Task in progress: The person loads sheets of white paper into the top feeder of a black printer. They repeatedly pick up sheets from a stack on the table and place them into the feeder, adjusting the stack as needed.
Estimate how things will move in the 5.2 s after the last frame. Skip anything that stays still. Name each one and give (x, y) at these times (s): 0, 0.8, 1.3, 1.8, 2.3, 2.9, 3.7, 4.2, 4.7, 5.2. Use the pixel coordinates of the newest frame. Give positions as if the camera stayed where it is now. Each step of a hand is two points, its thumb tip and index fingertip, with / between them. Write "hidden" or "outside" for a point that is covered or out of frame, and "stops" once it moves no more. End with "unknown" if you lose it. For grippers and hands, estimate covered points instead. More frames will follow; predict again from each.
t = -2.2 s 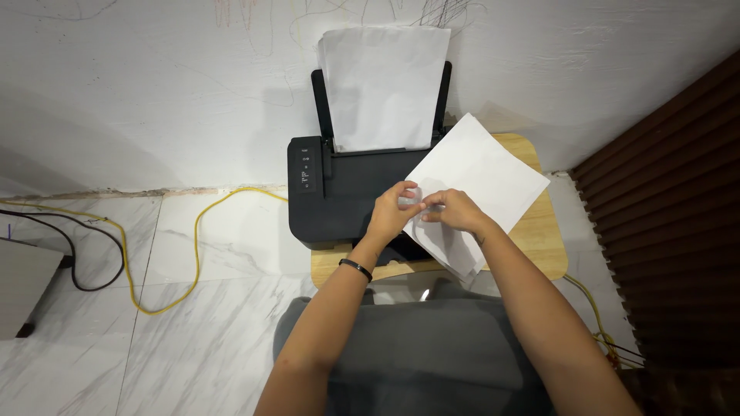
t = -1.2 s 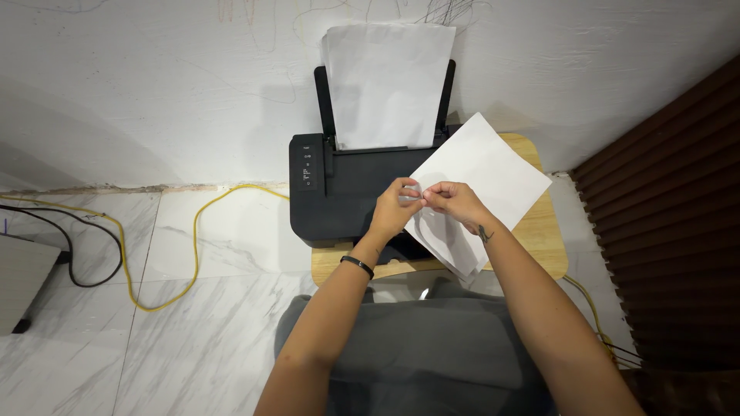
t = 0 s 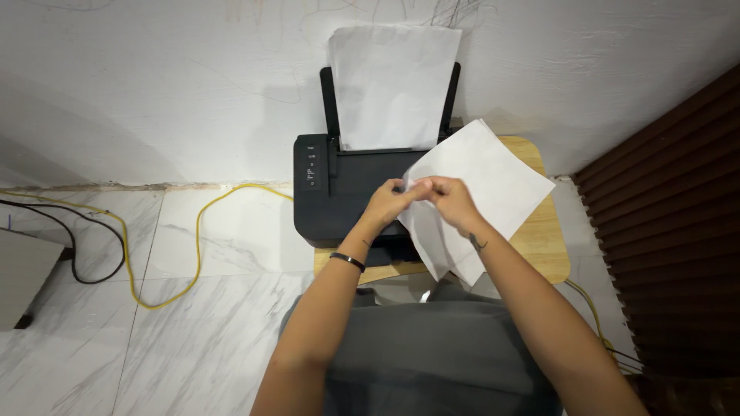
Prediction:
white paper sheet: (478, 194) (384, 122) (391, 109) (379, 95) (369, 92) (367, 82) (381, 85) stops
left hand: (421, 189)/(406, 184) (317, 167)/(312, 158) (363, 180)/(367, 158) (340, 166)/(343, 143) (339, 165)/(342, 148) (333, 119)/(333, 100) (339, 126)/(337, 107) (380, 191)/(377, 185) (395, 203)/(396, 197) (398, 215)/(395, 202)
right hand: (420, 187)/(412, 184) (462, 82)/(466, 85) (458, 74)/(460, 73) (439, 80)/(446, 73) (428, 74)/(437, 69) (428, 56)/(427, 42) (440, 108)/(441, 107) (434, 189)/(440, 176) (400, 236)/(417, 193) (404, 229)/(416, 206)

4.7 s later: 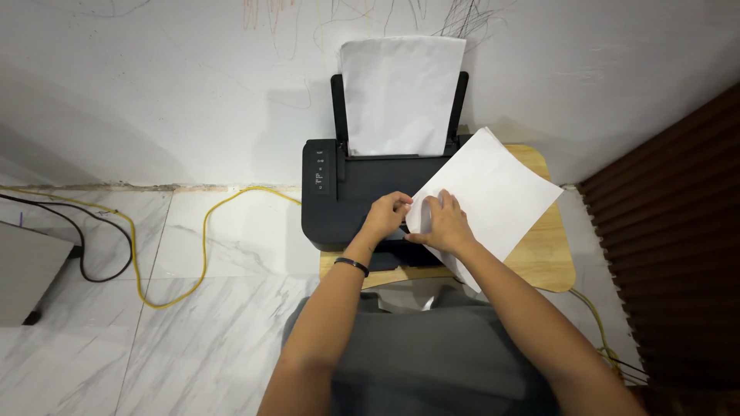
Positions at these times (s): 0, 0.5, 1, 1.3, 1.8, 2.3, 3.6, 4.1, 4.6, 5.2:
white paper sheet: (482, 202) (485, 203) (483, 204) (487, 203) (437, 166) (416, 100) (407, 101) (404, 99) (399, 94) (413, 92)
left hand: (407, 209)/(408, 203) (410, 221)/(406, 208) (409, 221)/(405, 204) (431, 222)/(421, 203) (384, 191)/(382, 179) (374, 187)/(377, 174) (346, 159)/(355, 149) (346, 159)/(355, 149) (350, 151)/(356, 137) (365, 114)/(353, 100)
right hand: (410, 242)/(429, 199) (415, 235)/(427, 212) (425, 216)/(434, 211) (425, 196)/(427, 195) (488, 149)/(500, 137) (478, 73)/(475, 76) (450, 78)/(462, 71) (436, 79)/(444, 72) (425, 64)/(423, 38) (463, 94)/(470, 93)

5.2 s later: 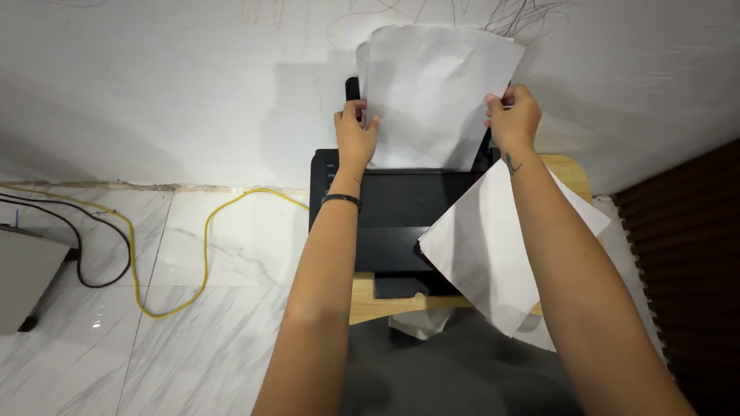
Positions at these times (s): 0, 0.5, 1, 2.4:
left hand: (377, 119)/(365, 103) (371, 121)/(355, 117) (367, 131)/(359, 114) (420, 236)/(420, 224)
right hand: (491, 99)/(500, 97) (481, 102)/(499, 94) (473, 115)/(476, 111) (431, 268)/(453, 233)

